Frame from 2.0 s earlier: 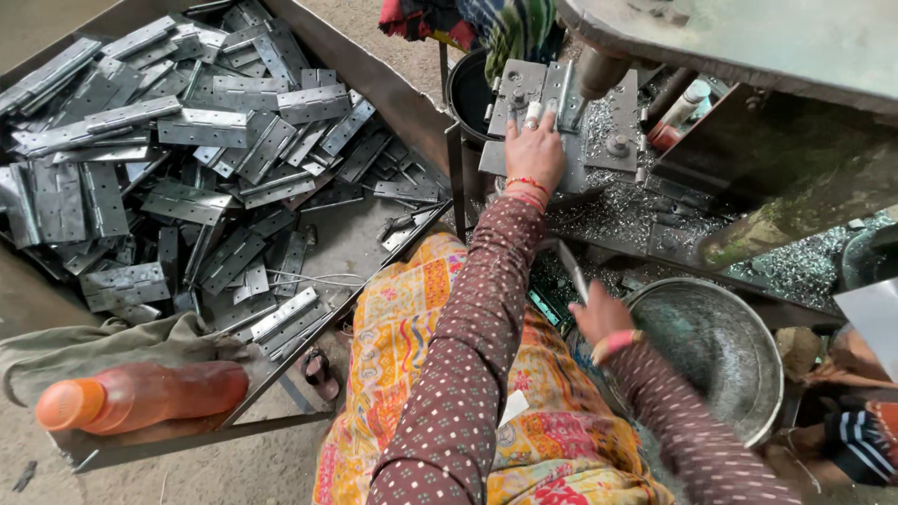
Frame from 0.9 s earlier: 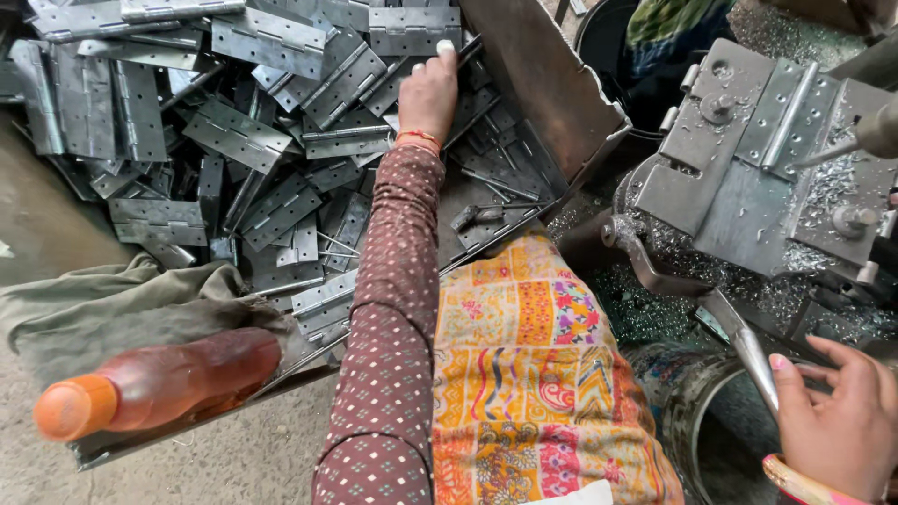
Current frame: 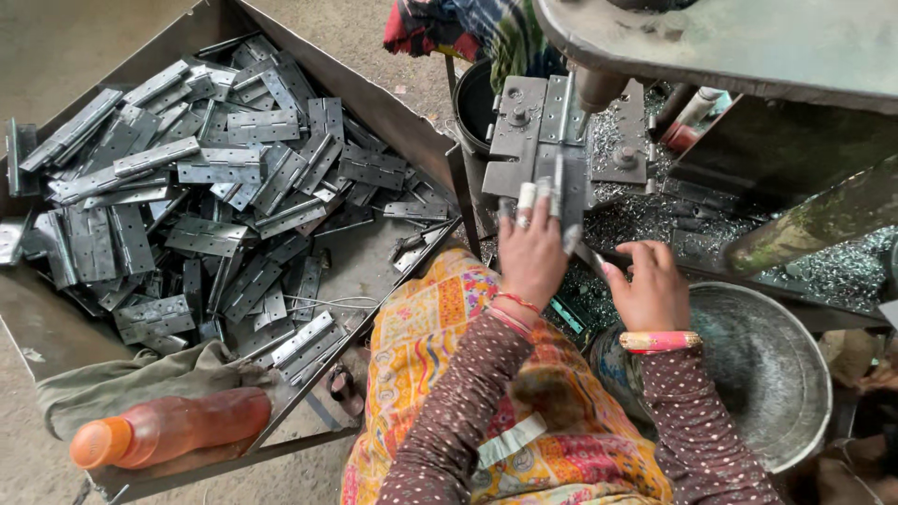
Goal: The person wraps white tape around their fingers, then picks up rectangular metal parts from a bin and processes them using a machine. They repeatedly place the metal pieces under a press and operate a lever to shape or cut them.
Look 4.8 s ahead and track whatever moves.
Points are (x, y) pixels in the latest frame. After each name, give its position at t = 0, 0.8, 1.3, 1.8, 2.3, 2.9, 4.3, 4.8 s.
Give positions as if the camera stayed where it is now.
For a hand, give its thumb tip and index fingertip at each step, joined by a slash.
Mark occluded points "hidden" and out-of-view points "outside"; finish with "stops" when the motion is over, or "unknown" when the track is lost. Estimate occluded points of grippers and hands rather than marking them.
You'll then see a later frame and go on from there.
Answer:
metal press lever handle: (595, 262) (598, 268) (598, 268) (596, 269) (597, 270) (600, 276) (588, 306) (590, 295)
steel hinge: (561, 182) (566, 149) (571, 131) (571, 120) (566, 121) (586, 168) (558, 153) (564, 137)
left hand: (570, 223)/(547, 210) (558, 192)/(556, 182) (566, 180)/(562, 177) (561, 168)/(561, 166) (559, 171)/(559, 176) (585, 193)/(583, 185) (558, 185)/(550, 180) (562, 179)/(558, 182)
right hand: (606, 267)/(622, 251) (595, 307)/(624, 293) (597, 309)/(625, 294) (593, 308)/(622, 295) (595, 287)/(624, 275) (627, 249)/(667, 235) (583, 322)/(607, 313) (583, 317)/(609, 306)

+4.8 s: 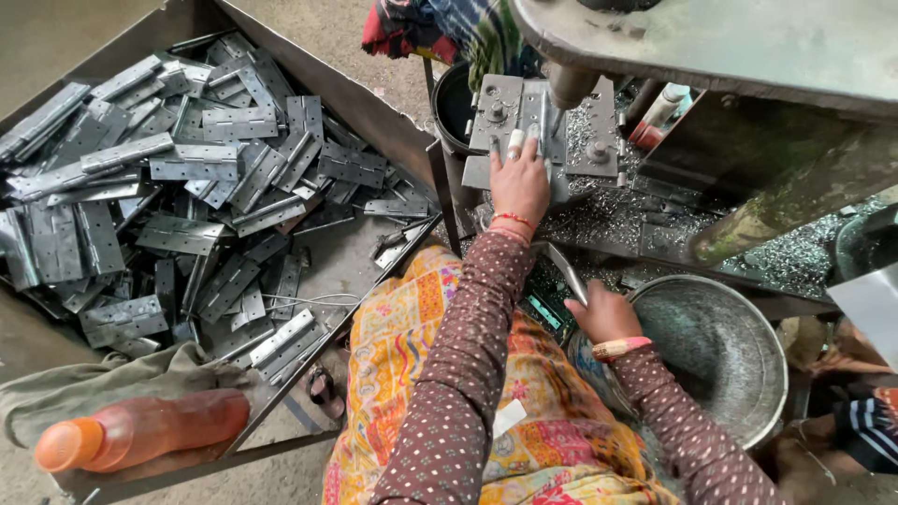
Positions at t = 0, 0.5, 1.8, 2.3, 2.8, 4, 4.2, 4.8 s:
metal press lever handle: (572, 279) (567, 271) (564, 252) (567, 255) (561, 245) (580, 250) (576, 257) (572, 269)
steel hinge: (542, 123) (542, 108) (542, 83) (542, 83) (542, 83) (542, 83) (542, 83) hidden
steel hinge: (352, 164) (352, 164) (313, 162) (319, 153) (304, 145) (541, 144) (542, 129) (538, 106)
left hand: (542, 165)/(538, 168) (539, 164)/(538, 164) (347, 173)/(347, 153) (352, 174)/(352, 164) (364, 165)/(344, 135) (542, 175)/(536, 164) (544, 160)/(537, 149) (545, 157)/(543, 153)
right hand: (567, 300)/(591, 289) (567, 296)/(589, 287) (582, 264)/(602, 246) (581, 267)/(599, 246) (568, 257)/(583, 241) (582, 281)/(604, 269) (579, 289)/(602, 277) (573, 298)/(596, 291)

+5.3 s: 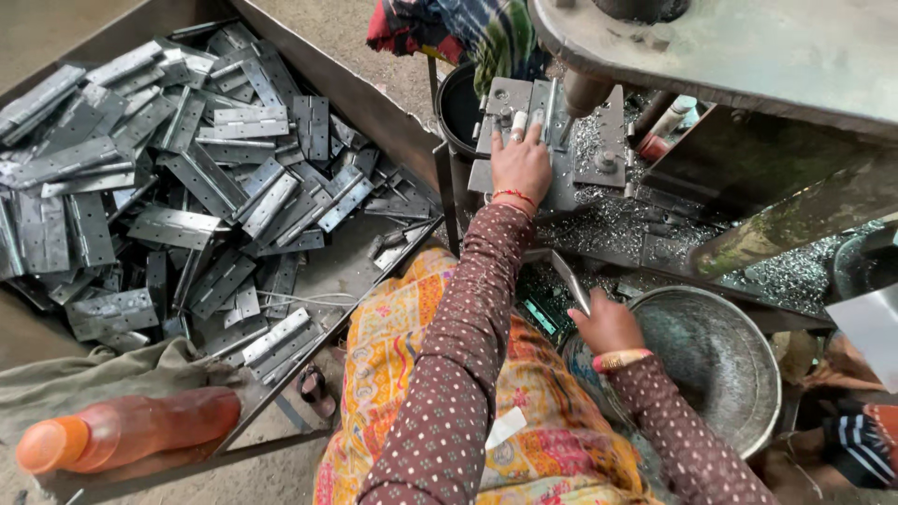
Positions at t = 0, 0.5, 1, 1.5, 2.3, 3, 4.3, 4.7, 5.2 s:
metal press lever handle: (574, 286) (566, 291) (583, 265) (583, 265) (583, 265) (577, 261) (564, 290) (567, 276) (587, 260)
steel hinge: (550, 112) (546, 110) (541, 174) (563, 160) (540, 162) (548, 159) (541, 128) (546, 102) (541, 93)
left hand: (541, 147)/(540, 150) (538, 150)/(537, 153) (541, 218)/(536, 207) (564, 187)/(557, 183) (535, 192)/(527, 180) (538, 195)/(534, 191) (541, 174)/(538, 173) (534, 148)/(533, 147) (414, 192)/(408, 169)
right hand: (570, 306)/(593, 297) (565, 314)/(587, 305) (594, 237)/(628, 217) (606, 235)/(644, 219) (603, 234)/(633, 219) (573, 296)/(599, 275) (561, 314)/(584, 304) (563, 302)/(589, 293) (579, 287)/(612, 281)

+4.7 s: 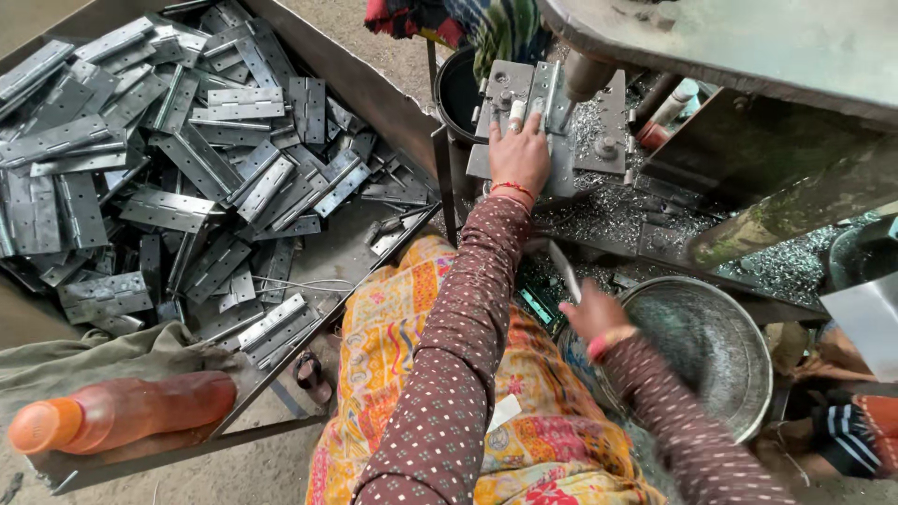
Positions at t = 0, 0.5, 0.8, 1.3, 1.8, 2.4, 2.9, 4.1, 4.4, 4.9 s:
metal press lever handle: (565, 272) (587, 258) (584, 263) (580, 266) (582, 273) (577, 259) (570, 280) stops
steel hinge: (265, 189) (265, 189) (246, 188) (263, 196) (337, 140) (555, 178) (549, 162) (547, 131) (548, 110) (550, 104)
left hand: (538, 143)/(537, 143) (416, 184)/(411, 160) (259, 202)/(236, 195) (262, 222)/(244, 195) (327, 175)/(322, 149) (558, 214)/(543, 199) (542, 200)/(538, 190) (542, 178)/(540, 170) (546, 162)/(544, 162) (541, 148)/(541, 151)
right hand: (561, 299)/(587, 289) (578, 284)/(610, 278) (577, 292)/(612, 288) (571, 293)/(598, 289) (570, 294)/(603, 289) (564, 289)/(598, 273) (565, 305)/(590, 299) stops

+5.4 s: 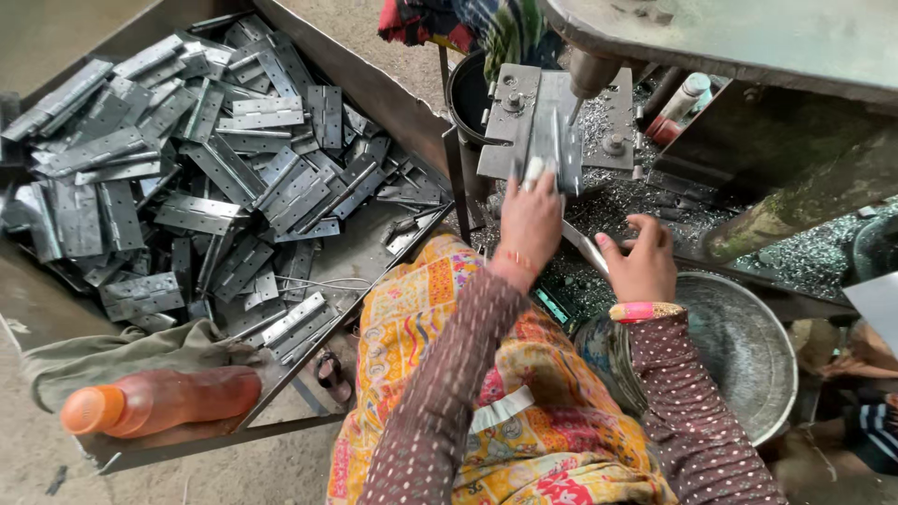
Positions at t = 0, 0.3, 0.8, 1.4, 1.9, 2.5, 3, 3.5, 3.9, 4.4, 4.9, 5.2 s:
metal press lever handle: (586, 248) (586, 248) (586, 248) (584, 270) (579, 280) (580, 257) (576, 276) (581, 262) (586, 251) (579, 282) (582, 247) (581, 251)
steel hinge: (556, 147) (576, 199) (545, 151) (562, 144) (559, 133) (556, 105) (561, 120) (558, 84) (561, 101) (561, 96) (545, 84) (545, 84)
left hand: (552, 204)/(551, 202) (566, 217)/(566, 202) (549, 183)/(546, 155) (548, 185)/(546, 176) (549, 171)/(546, 168) (556, 165)/(554, 164) (552, 170)/(552, 170) (553, 139)/(551, 144) (558, 138)/(552, 135) (552, 144)/(550, 145) (377, 184)/(368, 167) (287, 200)/(269, 182)
right hand: (600, 240)/(632, 227) (616, 230)/(659, 214) (619, 234)/(659, 219) (576, 297)/(601, 276) (576, 304)/(597, 293) (576, 293)/(602, 277) (572, 296)/(596, 291) (575, 291)/(600, 284) (584, 290)/(617, 267) (574, 305)/(602, 299) (579, 272)/(610, 262) (579, 276)/(610, 267)

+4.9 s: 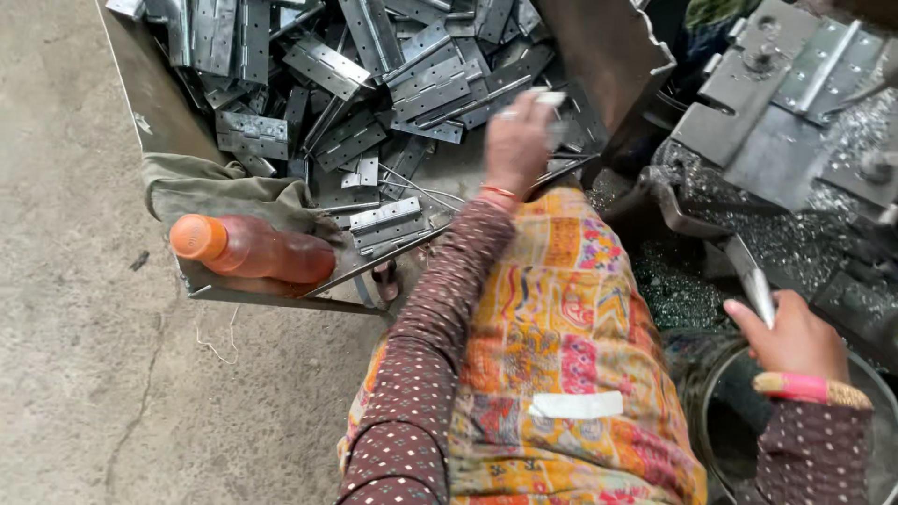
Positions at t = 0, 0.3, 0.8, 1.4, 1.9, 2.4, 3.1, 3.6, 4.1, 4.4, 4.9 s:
metal press lever handle: (754, 285) (752, 288) (748, 290) (728, 290) (705, 300) (708, 294) (723, 279) (737, 286) (756, 290) stops
steel hinge: (428, 81) (431, 78) (469, 82) (743, 179) (756, 162) (772, 132) (782, 109) (780, 111) (780, 192) (699, 139) (749, 164)
left hand: (552, 120)/(554, 97) (435, 97)/(427, 69) (464, 92)/(458, 65) (757, 219)/(741, 188) (750, 196)/(739, 185) (753, 177)/(749, 168) (765, 157)/(758, 159) (756, 169)/(747, 177) (800, 215)/(802, 201) (765, 174)/(772, 151) (771, 202)/(746, 189)
right hand: (732, 308)/(767, 311) (730, 313)/(766, 316) (720, 311)/(752, 312) (696, 311)/(739, 313) (680, 326)/(713, 329) (680, 327)/(711, 328) (690, 314)/(732, 316) (723, 301)/(757, 301) (807, 283)/(874, 286) (804, 280)/(867, 279) (777, 283)/(832, 280)

